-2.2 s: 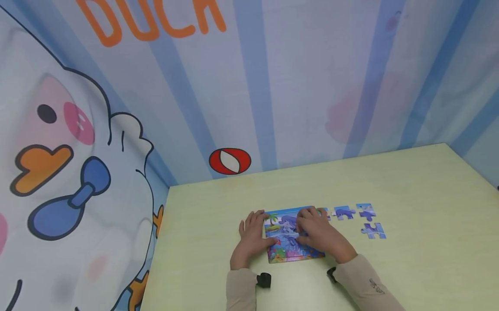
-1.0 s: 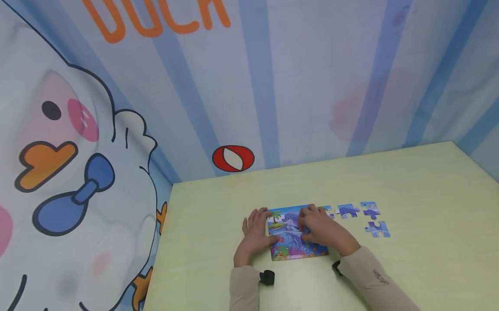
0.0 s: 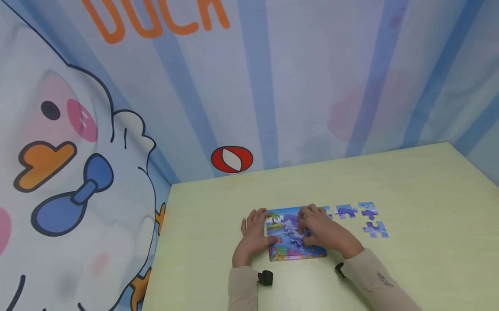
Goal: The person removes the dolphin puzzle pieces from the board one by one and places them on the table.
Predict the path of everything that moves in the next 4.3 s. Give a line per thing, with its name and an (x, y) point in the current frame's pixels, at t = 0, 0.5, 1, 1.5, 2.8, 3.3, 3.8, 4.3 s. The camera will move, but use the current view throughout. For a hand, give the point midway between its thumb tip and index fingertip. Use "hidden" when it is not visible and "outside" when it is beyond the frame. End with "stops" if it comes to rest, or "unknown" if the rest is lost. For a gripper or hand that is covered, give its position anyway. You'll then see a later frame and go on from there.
purple-blue jigsaw piece with dolphin body: (294, 232) (303, 233) (315, 236) (331, 236) (352, 234) stops
right hand: (300, 232) (309, 231) (317, 230) (331, 231) (350, 232) (336, 227) (316, 224) (297, 223)

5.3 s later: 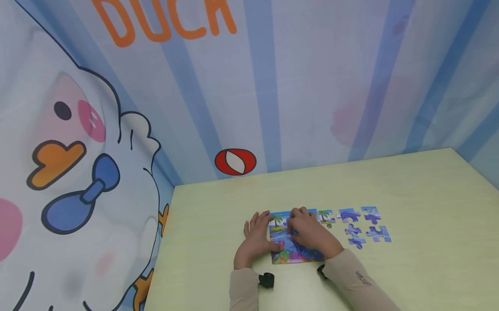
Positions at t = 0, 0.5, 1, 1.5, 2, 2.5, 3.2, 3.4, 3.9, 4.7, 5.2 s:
blue jigsaw piece with island shore: (279, 237) (280, 236) (281, 235) (291, 235) (306, 233) (327, 234) (333, 237) stops
right hand: (286, 230) (287, 229) (289, 228) (296, 226) (310, 227) (329, 228) (336, 231) (335, 231) (325, 231) (311, 238) (312, 238)

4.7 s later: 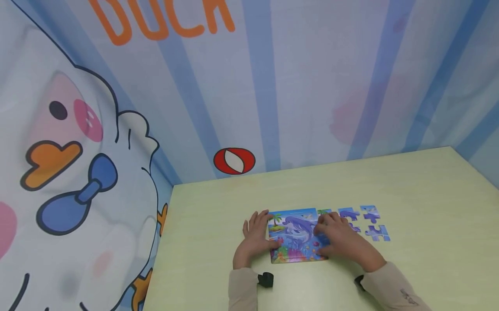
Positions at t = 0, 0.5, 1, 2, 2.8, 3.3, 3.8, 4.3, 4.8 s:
blue corner jigsaw piece with red fish: (315, 250) (315, 250) (316, 248) (315, 245) (316, 240) (321, 243) (340, 242) (358, 242) (379, 248)
left hand: (274, 223) (276, 223) (277, 223) (280, 234) stops
right hand: (309, 238) (311, 238) (313, 239) (312, 237) (315, 235) (320, 237) (338, 238) (354, 238) (372, 244)

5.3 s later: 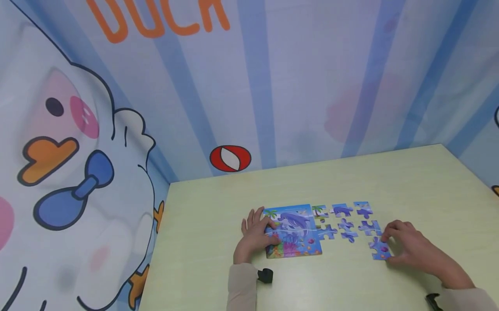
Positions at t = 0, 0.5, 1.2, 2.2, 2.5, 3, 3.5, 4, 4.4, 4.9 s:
jigsaw piece with pink coral: (292, 249) (292, 249) (292, 249) (292, 249) (292, 249) (292, 249) (292, 248) (293, 244) (300, 239) (312, 239)
right hand: (373, 246) (373, 245) (347, 228) (311, 225) (305, 229) (297, 236) (297, 237) (299, 234) (304, 231) (314, 229)

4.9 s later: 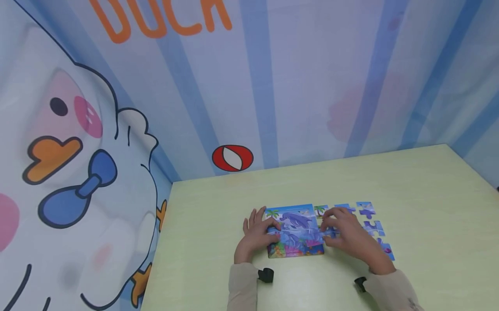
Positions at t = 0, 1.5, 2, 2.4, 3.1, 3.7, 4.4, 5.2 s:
jigsaw piece with pink coral: (314, 239) (355, 254) stops
right hand: (316, 230) (356, 248) (360, 247) (359, 246) (339, 234) (312, 232) (289, 236) (284, 239)

